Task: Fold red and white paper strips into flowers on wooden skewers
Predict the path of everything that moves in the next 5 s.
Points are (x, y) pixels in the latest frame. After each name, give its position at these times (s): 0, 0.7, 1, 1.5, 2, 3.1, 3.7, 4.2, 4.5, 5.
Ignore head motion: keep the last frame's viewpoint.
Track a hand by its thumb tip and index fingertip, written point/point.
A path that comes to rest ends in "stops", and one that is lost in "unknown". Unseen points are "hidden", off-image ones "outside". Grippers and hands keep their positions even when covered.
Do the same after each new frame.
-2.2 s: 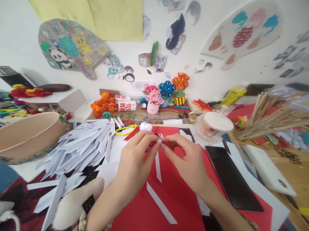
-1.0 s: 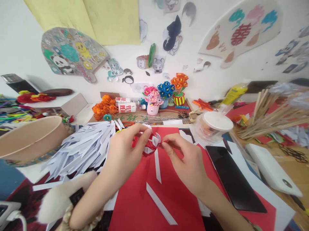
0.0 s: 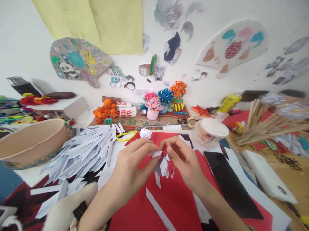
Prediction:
red and white folded paper flower: (164, 164) (162, 160) (160, 154) (164, 153) (164, 155) (167, 161) (170, 161) (168, 160) (171, 160) (175, 163)
left hand: (157, 156)/(162, 153) (151, 157)/(161, 155) (148, 155)/(152, 160) (150, 154)/(151, 154) (153, 160)/(156, 162) (151, 155)/(158, 160) (154, 159)/(163, 162) (150, 156)/(162, 160) (154, 157)/(165, 163) (154, 172)/(168, 167)
right hand: (167, 145)/(165, 153) (159, 168)/(157, 138) (154, 167)/(153, 141) (157, 156)/(155, 144) (156, 159)/(155, 147) (157, 163)/(152, 155) (160, 163)/(155, 160) (157, 162)/(153, 161) (163, 161)/(156, 159) (164, 162)/(161, 163)

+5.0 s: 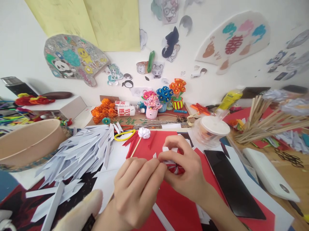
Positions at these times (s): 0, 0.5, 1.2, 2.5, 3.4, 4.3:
red and white folded paper flower: (173, 164) (172, 164) (175, 164) (153, 152) (143, 159) (147, 159)
right hand: (162, 163)/(159, 164) (160, 167)/(158, 166) (164, 158)/(161, 159) (163, 154)/(157, 153) (160, 157)/(155, 157) (155, 156)/(153, 160)

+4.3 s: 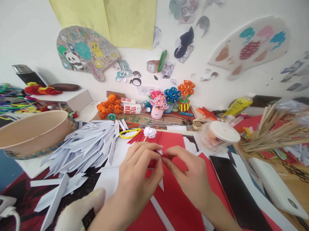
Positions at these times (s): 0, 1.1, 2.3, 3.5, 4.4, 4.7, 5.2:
red and white folded paper flower: (156, 159) (168, 179) (165, 162) (166, 166) (168, 167) (166, 168) (170, 166)
left hand: (156, 156)/(161, 163) (164, 172)/(165, 163) (155, 154)/(159, 154) (153, 160)/(164, 157) (155, 164)/(166, 159) (159, 161)/(164, 156) (160, 160)/(159, 163)
right hand: (164, 157)/(163, 160) (172, 161)/(169, 163) (166, 162)/(159, 146) (170, 165)/(163, 160) (174, 163)/(165, 160) (170, 165)/(164, 163) (167, 169)/(161, 150)

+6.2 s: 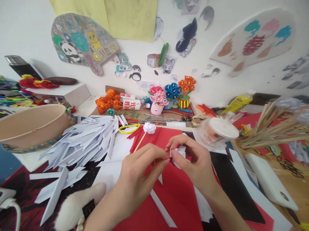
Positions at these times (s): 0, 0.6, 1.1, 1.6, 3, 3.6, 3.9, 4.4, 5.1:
red and white folded paper flower: (178, 157) (182, 165) (186, 165) (180, 166) (175, 162) (171, 159) (171, 159) (171, 157) (170, 157)
left hand: (165, 160)/(167, 163) (172, 158)/(173, 157) (171, 154)/(173, 160) (177, 163)/(175, 153) (166, 158)/(168, 161) (164, 157)/(164, 162) (167, 156)/(165, 162) (164, 151)/(160, 157) (166, 150)/(161, 157)
right hand: (172, 151)/(172, 151) (175, 157)/(173, 157) (178, 155)/(176, 155) (171, 151)/(173, 156) (164, 152)/(167, 156) (158, 152)/(159, 156) (159, 151)/(162, 156) (158, 146)/(163, 154) (159, 147)/(163, 154)

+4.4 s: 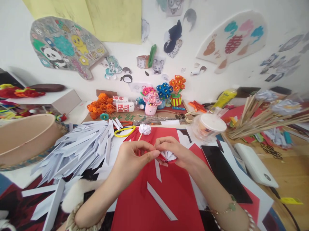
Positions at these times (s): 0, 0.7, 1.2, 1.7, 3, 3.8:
red and white folded paper flower: (167, 156) (166, 156) (167, 156) (166, 159) (166, 160) (167, 164)
left hand: (160, 151)/(157, 157) (161, 150)/(157, 157) (160, 153)/(160, 157) (161, 154)/(160, 157) (161, 151)/(159, 148) (160, 159)/(159, 163)
right hand: (155, 147)/(160, 154) (155, 147)/(160, 154) (155, 144)/(160, 152) (157, 148)/(159, 156) (152, 144)/(155, 157) (153, 155)/(158, 168)

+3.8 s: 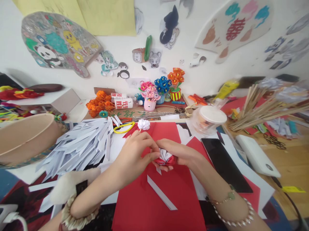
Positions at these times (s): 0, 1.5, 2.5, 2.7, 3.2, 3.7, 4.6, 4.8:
red and white folded paper flower: (165, 157) (169, 153) (168, 150) (158, 140) (160, 142) (158, 143) (153, 144) (154, 142)
left hand: (158, 153)/(157, 157) (154, 154)/(163, 149) (163, 152)/(164, 144) (152, 148)/(156, 142) (147, 152)/(152, 148) (148, 150)/(146, 137) (151, 147)/(148, 135) (151, 147)/(149, 135)
right hand: (152, 149)/(156, 161) (153, 139)/(155, 151) (173, 125)/(160, 118) (172, 131)/(154, 119) (154, 162)/(148, 122) (151, 156)/(156, 119) (146, 152)/(144, 128) (148, 152)/(146, 130)

